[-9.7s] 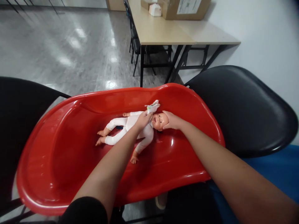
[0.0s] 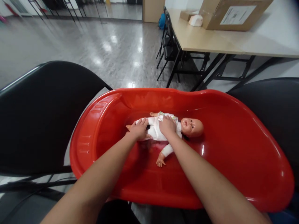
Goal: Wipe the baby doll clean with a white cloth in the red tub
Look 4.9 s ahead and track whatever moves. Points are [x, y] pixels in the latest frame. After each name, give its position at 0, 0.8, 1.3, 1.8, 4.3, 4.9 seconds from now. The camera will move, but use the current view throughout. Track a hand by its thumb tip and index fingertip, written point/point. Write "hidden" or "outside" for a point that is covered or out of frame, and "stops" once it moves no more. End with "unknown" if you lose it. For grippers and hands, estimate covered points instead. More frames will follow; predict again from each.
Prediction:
white cloth with small print: [167, 118] [174, 109] [166, 120] [167, 126] [162, 115] [154, 115]
baby doll with white body: [158, 129] [164, 128] [163, 129] [160, 128] [162, 131] hidden
left hand: [151, 139]/[149, 120] [169, 152]/[168, 130] [157, 155]/[158, 131] [151, 138]/[149, 126] [134, 123]/[132, 129] unknown
right hand: [160, 120]/[163, 118] [174, 106]/[171, 106] [167, 126]/[169, 119] [168, 134]/[172, 127] [165, 113]/[164, 111] [153, 115]/[153, 114]

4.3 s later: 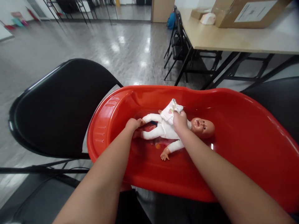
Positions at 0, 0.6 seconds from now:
white cloth with small print: [171, 112] [163, 111]
right hand: [174, 109]/[172, 108] [162, 112]/[161, 110]

